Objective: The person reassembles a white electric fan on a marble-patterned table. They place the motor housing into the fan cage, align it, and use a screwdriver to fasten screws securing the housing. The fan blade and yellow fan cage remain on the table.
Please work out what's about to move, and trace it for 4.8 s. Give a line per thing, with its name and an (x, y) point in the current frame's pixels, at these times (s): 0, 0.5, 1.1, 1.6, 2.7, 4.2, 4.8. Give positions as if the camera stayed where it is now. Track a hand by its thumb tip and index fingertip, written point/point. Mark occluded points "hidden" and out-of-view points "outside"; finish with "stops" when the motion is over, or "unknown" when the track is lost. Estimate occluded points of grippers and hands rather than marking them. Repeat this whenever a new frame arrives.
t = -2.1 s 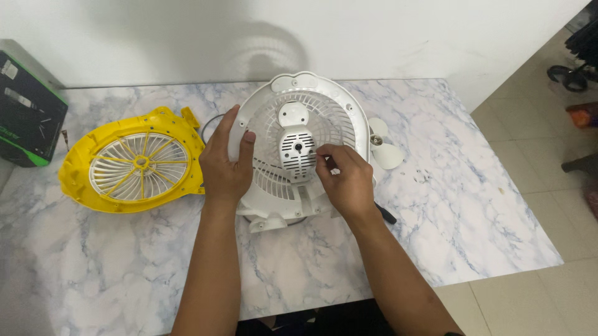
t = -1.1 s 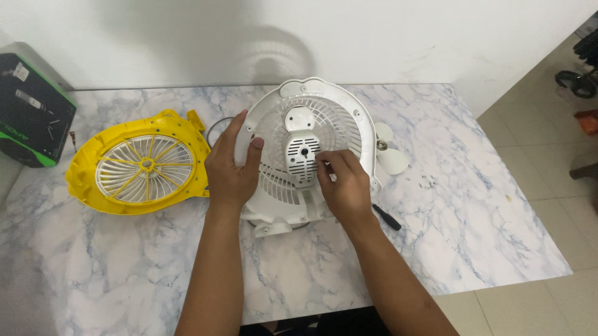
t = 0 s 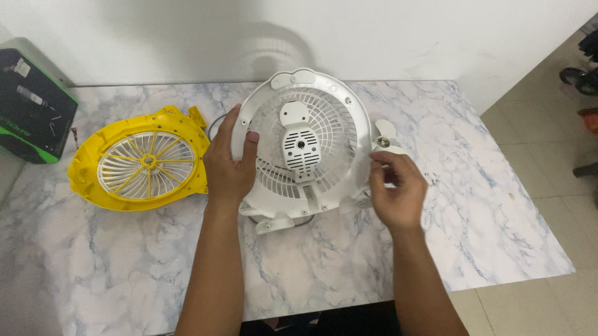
white fan cage with motor housing: (301, 147) (300, 150) (304, 147) (306, 151) (305, 152) (309, 158) (309, 156)
black-handled screwdriver: (398, 209) (408, 206) (348, 154) (356, 167) (344, 174) (335, 172) (329, 171)
left hand: (256, 131)/(237, 106) (255, 138)/(235, 109) (261, 137)/(251, 112) (256, 148)/(259, 127) (255, 165)/(262, 139) (262, 172)/(267, 138) (263, 171)/(265, 137)
right hand: (375, 165)/(373, 155) (404, 209)/(412, 201) (342, 155)/(347, 146) (349, 163)/(356, 155) (338, 173)/(344, 165) (346, 176)/(351, 167) (340, 175)/(347, 169)

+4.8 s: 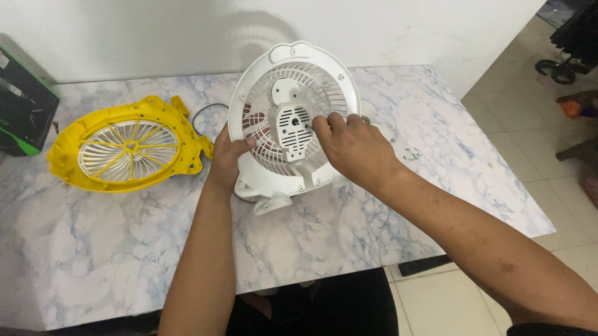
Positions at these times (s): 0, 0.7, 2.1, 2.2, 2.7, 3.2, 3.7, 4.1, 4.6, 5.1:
black-handled screwdriver: (313, 128) (319, 132) (318, 132) (315, 131) (318, 128) (321, 128) (322, 129) (319, 130) (316, 130) (325, 131)
right hand: (324, 137)/(331, 131) (320, 141)/(337, 136) (312, 138)/(329, 137) (312, 133)/(330, 140) (320, 136)/(332, 131) (321, 122)/(337, 139) (331, 136)/(339, 126) (319, 136)/(333, 135) (319, 123)/(334, 142) (340, 122)/(349, 137)

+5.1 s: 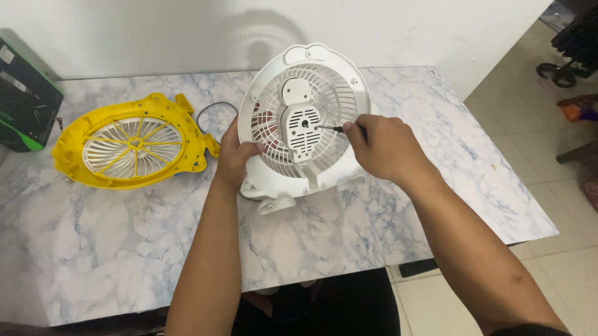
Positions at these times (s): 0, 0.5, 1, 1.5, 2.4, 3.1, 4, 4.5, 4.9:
white fan cage with motor housing: (304, 126) (301, 128) (296, 126) (292, 124) (290, 122) (293, 123) stops
black-handled screwdriver: (340, 129) (395, 121) (392, 182) (383, 153) stops
small metal screw: hidden hidden hidden hidden hidden (326, 160) (296, 153) stops
left hand: (259, 150)/(263, 112) (249, 148)/(256, 121) (246, 149)/(254, 122) (242, 146)/(252, 120) (240, 146)/(247, 123) (247, 145)/(252, 115) (252, 146)/(253, 109) stops
right hand: (348, 123)/(356, 138) (405, 128)/(396, 140) (386, 186)/(389, 180) (414, 160)/(410, 153) (401, 156)/(403, 153) (329, 165)/(331, 159) (299, 157)/(304, 152) (301, 156)/(311, 154) (302, 154)/(312, 152)

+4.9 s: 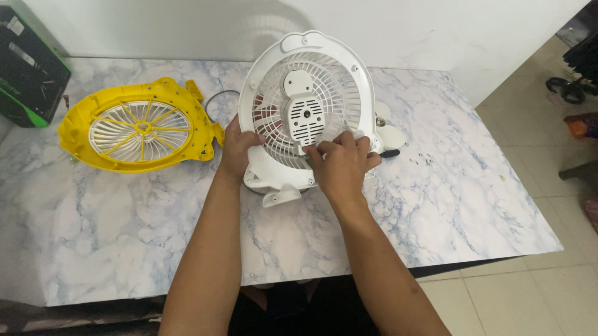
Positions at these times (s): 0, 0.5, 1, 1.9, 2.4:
black-handled screwdriver: (388, 154) (388, 154) (388, 154) (414, 132) (343, 137)
left hand: (259, 140)/(264, 103) (259, 140)/(265, 104) (260, 138)/(266, 108) (240, 118)/(255, 100) (246, 120)/(250, 96)
right hand: (308, 150)/(319, 149) (309, 150)/(318, 149) (401, 145)/(397, 136) (417, 136)/(415, 130) (349, 139)/(347, 132)

